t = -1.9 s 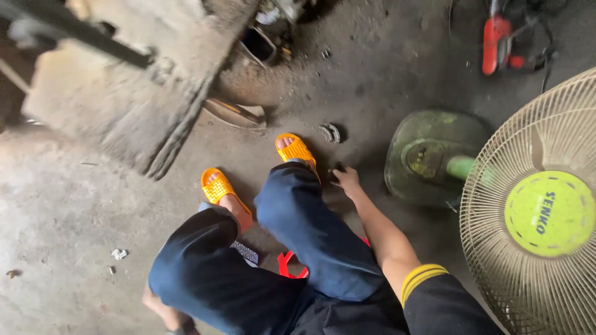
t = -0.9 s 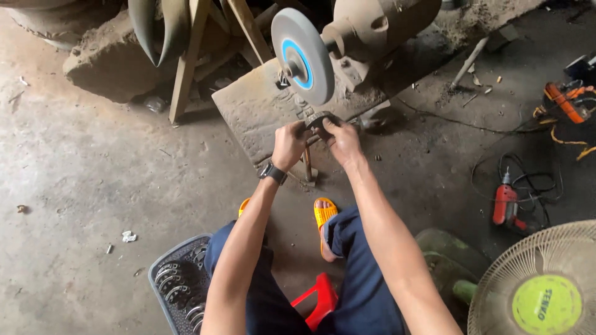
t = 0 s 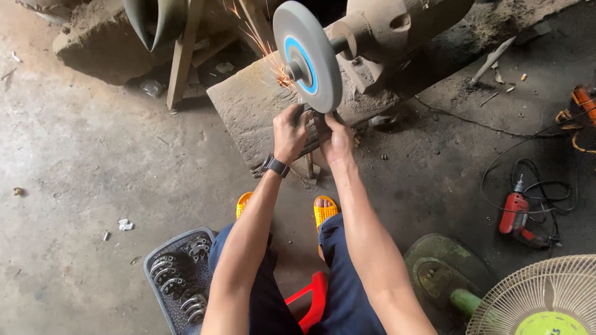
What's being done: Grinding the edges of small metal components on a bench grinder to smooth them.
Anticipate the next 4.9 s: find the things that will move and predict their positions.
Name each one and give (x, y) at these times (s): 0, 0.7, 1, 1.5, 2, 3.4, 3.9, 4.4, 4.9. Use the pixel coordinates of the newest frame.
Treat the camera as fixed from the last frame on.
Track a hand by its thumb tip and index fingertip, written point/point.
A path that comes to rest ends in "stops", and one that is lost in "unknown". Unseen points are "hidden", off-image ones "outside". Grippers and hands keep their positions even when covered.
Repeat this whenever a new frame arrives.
curved metal clutch shoe: (315, 115) (307, 113) (303, 114) (301, 113) (294, 112) (309, 113) (298, 112) (303, 113) (302, 117)
left hand: (308, 110)/(307, 109) (302, 116)/(299, 113) (297, 121)/(296, 121) (296, 118)/(294, 116) (289, 119)/(287, 119) (305, 113)/(303, 111) (292, 124)/(291, 127) (298, 119)/(298, 118) (295, 129)/(294, 124)
right hand: (326, 110)/(328, 107) (318, 110)/(320, 106) (314, 110)/(316, 108) (314, 110)/(315, 109) (305, 110)/(307, 110) (321, 110)/(323, 108) (307, 108)/(305, 113) (314, 108)/(316, 109) (313, 114)/(311, 113)

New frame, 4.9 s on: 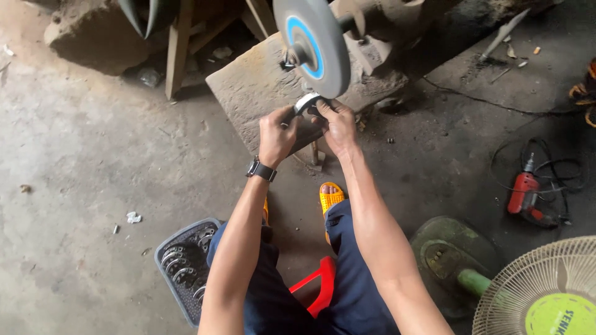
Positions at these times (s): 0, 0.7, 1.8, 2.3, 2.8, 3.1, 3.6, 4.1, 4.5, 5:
curved metal clutch shoe: (306, 102) (307, 99) (290, 100) (317, 102) (316, 99) (303, 97) (306, 101) (301, 98) (302, 98) (290, 103)
left hand: (300, 116)/(298, 111) (302, 112)/(302, 108) (282, 114)/(281, 108) (314, 108)/(312, 103) (311, 102)/(308, 97) (299, 104)/(296, 101) (298, 117)/(297, 110) (294, 115)/(294, 108) (296, 113)/(296, 106) (282, 118)/(281, 110)
right hand: (318, 98)/(316, 98) (318, 93)/(315, 96) (300, 100)/(297, 99) (332, 94)/(331, 98) (331, 96)/(329, 99) (317, 96)/(317, 98) (316, 99)/(315, 101) (311, 96)/(309, 100) (314, 97)/(313, 100) (300, 101)/(299, 102)

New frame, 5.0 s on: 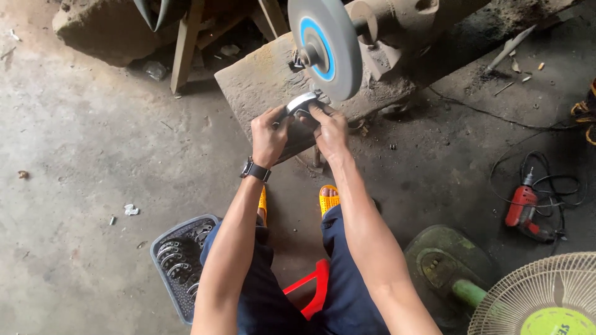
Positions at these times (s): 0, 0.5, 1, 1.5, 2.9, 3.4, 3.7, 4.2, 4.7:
curved metal clutch shoe: (301, 102) (311, 99) (310, 98) (316, 99) (308, 96) (300, 102) (321, 103) (319, 102) (331, 105)
left hand: (292, 117)/(291, 109) (303, 114)/(303, 106) (304, 111)/(304, 106) (311, 108)/(311, 103) (301, 110)/(301, 104) (291, 114)/(290, 107) (313, 112)/(312, 111) (315, 114)/(316, 115) (325, 107)/(326, 105)
right hand: (311, 102)/(309, 102) (321, 99)/(319, 100) (323, 97)/(321, 99) (329, 98)/(329, 99) (320, 97)/(317, 100) (311, 102)/(309, 102) (334, 101)/(332, 102) (332, 95)/(332, 96) (344, 94)/(342, 96)

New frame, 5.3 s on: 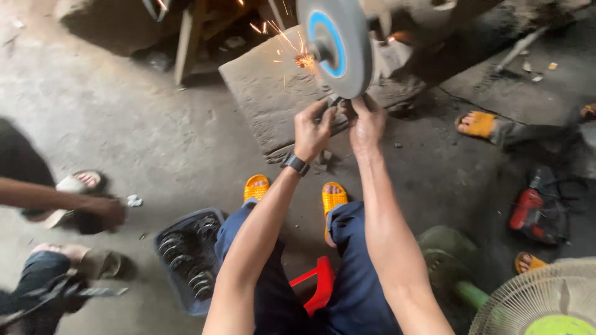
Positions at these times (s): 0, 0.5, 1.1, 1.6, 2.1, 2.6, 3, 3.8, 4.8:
curved metal clutch shoe: (337, 103) (327, 108) (338, 116) (338, 117) (335, 119) (339, 117) (341, 116) (341, 118) (329, 153)
left hand: (334, 105)/(333, 101) (318, 122)/(316, 114) (330, 127)/(329, 117) (329, 129)/(326, 125) (325, 132)/(324, 129) (330, 127)/(328, 113) (331, 130)/(329, 125) (332, 129)/(331, 122) (313, 158)/(319, 154)
right hand: (349, 93)/(349, 94) (335, 111)/(335, 107) (344, 115)/(342, 108) (347, 117)/(345, 113) (343, 122)/(341, 115) (345, 122)/(344, 115) (351, 119)/(349, 117) (345, 122)/(341, 112) (331, 159)/(325, 154)

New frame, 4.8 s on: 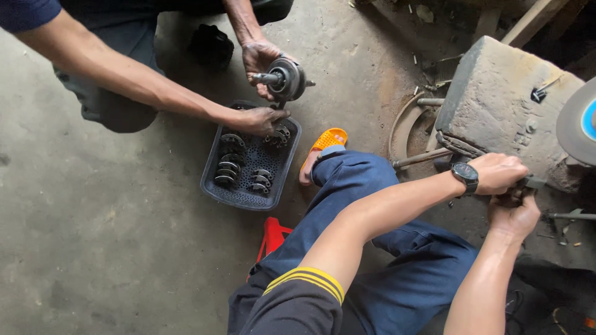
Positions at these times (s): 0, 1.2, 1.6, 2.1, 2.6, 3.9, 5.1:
curved metal clutch shoe: (529, 184) (569, 160) (570, 162) (574, 148) (577, 150) (580, 156) (569, 146)
left hand: (504, 175)/(513, 177) (553, 160)/(559, 151) (564, 159)/(577, 152) (571, 150)/(566, 147) (572, 153)/(565, 156) (578, 157)/(580, 150) (554, 146)/(559, 140)
right hand: (522, 189)/(524, 182) (568, 168)/(570, 162) (568, 166)/(568, 166) (583, 157)/(575, 155) (592, 155)/(585, 152) (595, 160)/(588, 160) (575, 153)/(569, 148)

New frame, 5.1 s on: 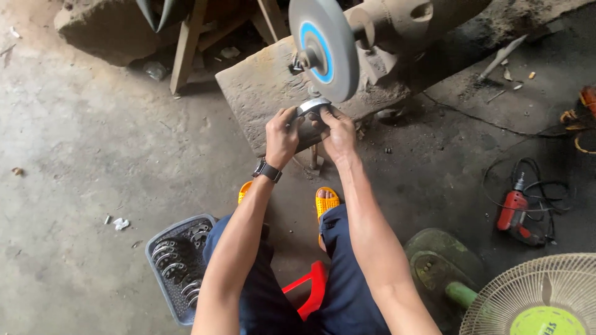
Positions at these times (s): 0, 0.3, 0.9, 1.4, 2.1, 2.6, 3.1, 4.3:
curved metal clutch shoe: (313, 106) (320, 103) (318, 100) (305, 104) (310, 100) (311, 98) (312, 103) (300, 101)
left hand: (302, 116)/(300, 111) (315, 109)/(313, 109) (314, 107)/(311, 109) (294, 114)/(293, 112) (303, 108)/(303, 106) (304, 106)/(304, 103) (300, 117)/(301, 113) (290, 114)/(292, 111)
right hand: (322, 106)/(320, 104) (334, 99)/(332, 99) (333, 97)/(332, 99) (314, 103)/(311, 103) (323, 99)/(320, 101) (324, 99)/(321, 100) (321, 104)/(318, 106) (309, 102)/(307, 103)

